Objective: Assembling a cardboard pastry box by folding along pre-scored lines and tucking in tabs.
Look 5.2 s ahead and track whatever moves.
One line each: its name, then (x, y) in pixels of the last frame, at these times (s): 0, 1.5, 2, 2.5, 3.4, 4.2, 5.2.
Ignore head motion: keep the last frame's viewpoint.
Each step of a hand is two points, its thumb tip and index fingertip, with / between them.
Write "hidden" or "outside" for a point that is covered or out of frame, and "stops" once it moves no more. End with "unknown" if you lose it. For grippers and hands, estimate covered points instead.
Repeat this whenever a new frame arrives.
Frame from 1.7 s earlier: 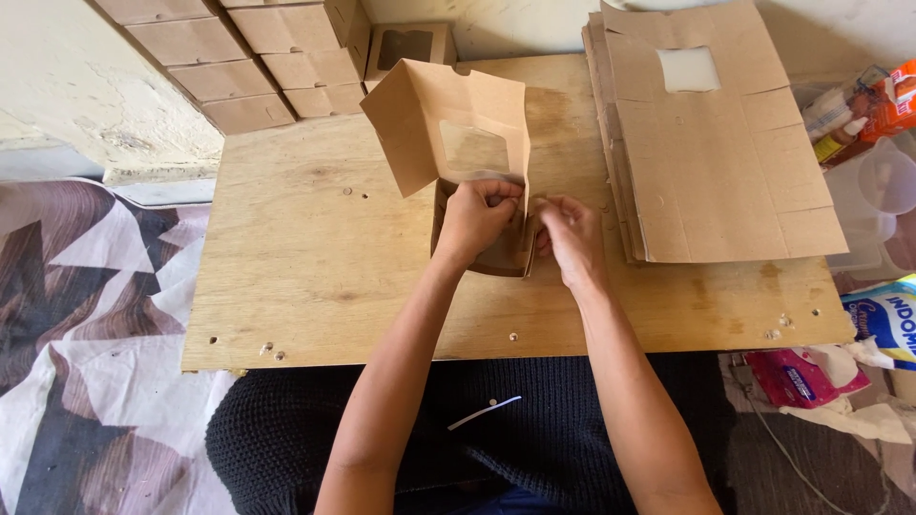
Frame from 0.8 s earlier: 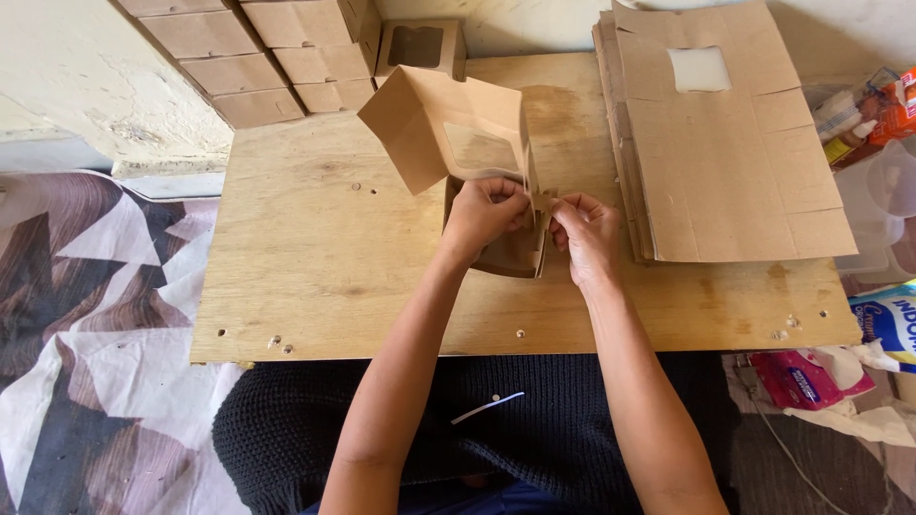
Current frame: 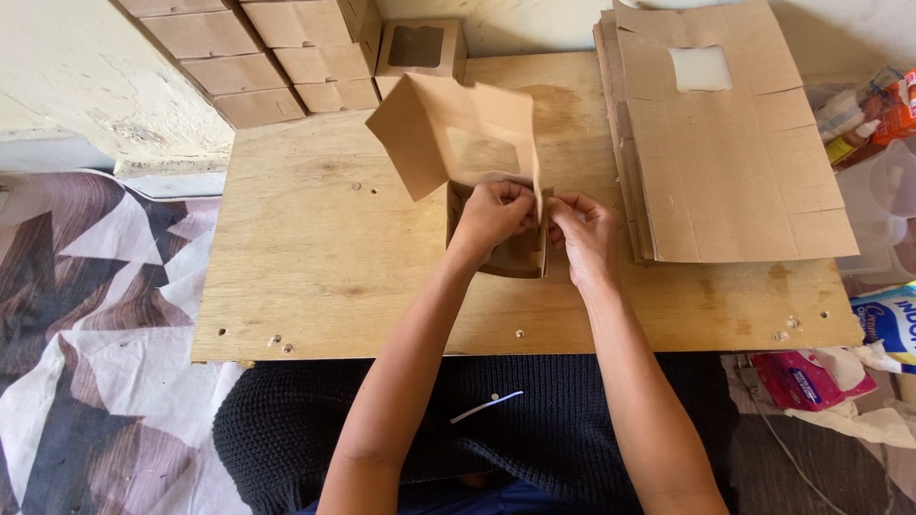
brown cardboard pastry box with window lid: (481, 175) (500, 165) (499, 155) (522, 153) (517, 180) (528, 185) (520, 150)
left hand: (528, 201)/(532, 202) (533, 208)/(533, 199) (529, 212)/(544, 202) (478, 196)/(485, 181) (432, 167)/(436, 168) (465, 197)/(461, 199) (480, 205)/(476, 198)
right hand: (548, 201)/(546, 204) (548, 203)/(538, 198) (568, 191)/(546, 214) (544, 204)/(548, 208) (425, 112)/(423, 114) (480, 206)/(480, 200) (490, 196)/(490, 209)

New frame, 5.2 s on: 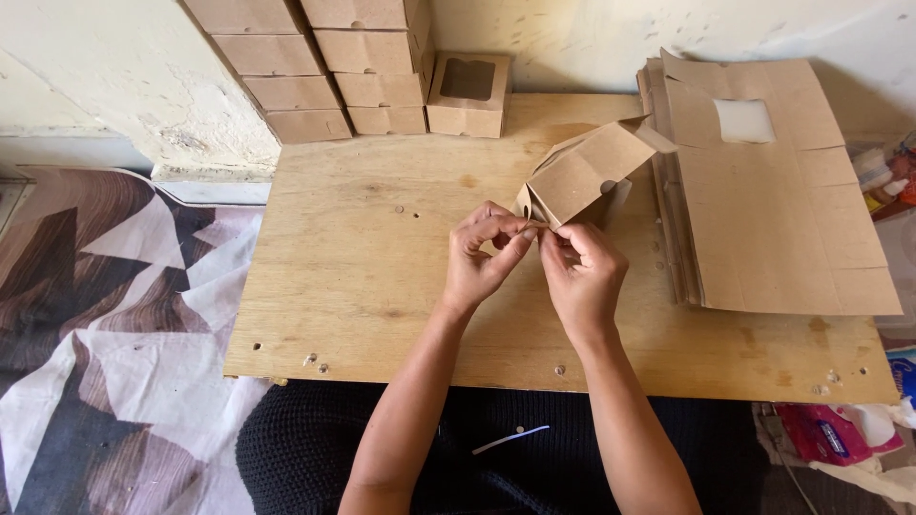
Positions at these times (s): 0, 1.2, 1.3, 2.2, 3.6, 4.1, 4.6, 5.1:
brown cardboard pastry box with window lid: (584, 183) (559, 180) (564, 183) (573, 190) (585, 182) (595, 182) (574, 173) (578, 182)
left hand: (536, 233)/(533, 226) (531, 225)/(515, 232) (530, 226)/(518, 232) (527, 254)/(514, 260) (527, 229)/(533, 221) (533, 224)/(536, 215) (538, 227)/(531, 226) (536, 228)/(529, 227)
right hand: (550, 226)/(551, 239) (539, 239)/(531, 226) (558, 235)/(540, 247) (567, 186)/(585, 166) (547, 229)/(548, 233) (548, 229)/(552, 232) (552, 229)/(555, 229) (543, 234)/(541, 223)

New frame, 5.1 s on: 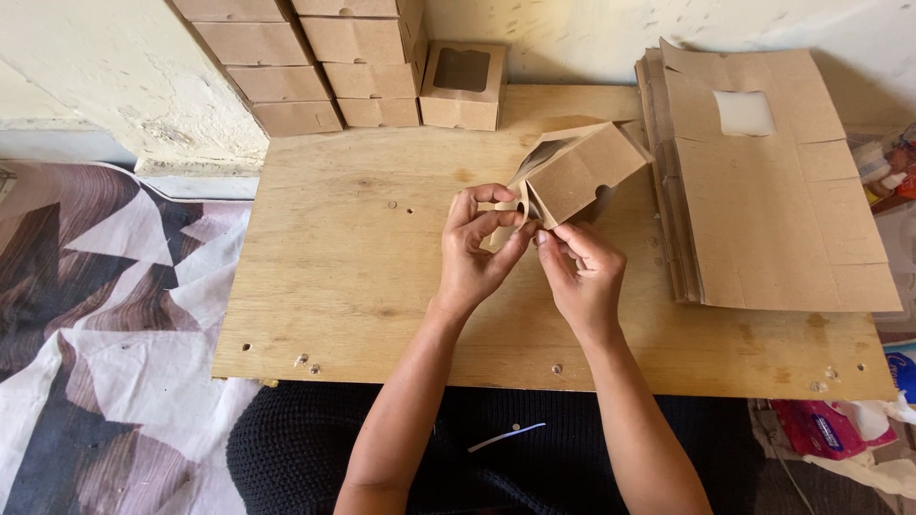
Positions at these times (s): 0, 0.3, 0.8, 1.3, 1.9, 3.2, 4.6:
brown cardboard pastry box with window lid: (575, 177) (574, 176) (565, 172) (562, 170) (562, 171) (593, 185) (603, 182)
left hand: (533, 225)/(525, 224) (533, 219)/(526, 217) (536, 222)/(527, 223) (538, 223)/(531, 224) (537, 221)/(531, 225) (546, 229)/(547, 227) (549, 229)/(549, 227)
right hand: (540, 232)/(538, 220) (549, 228)/(547, 224) (546, 228)/(549, 225) (547, 226)/(549, 220) (551, 226)/(550, 211) (560, 232)/(553, 237) (569, 234)/(572, 237)

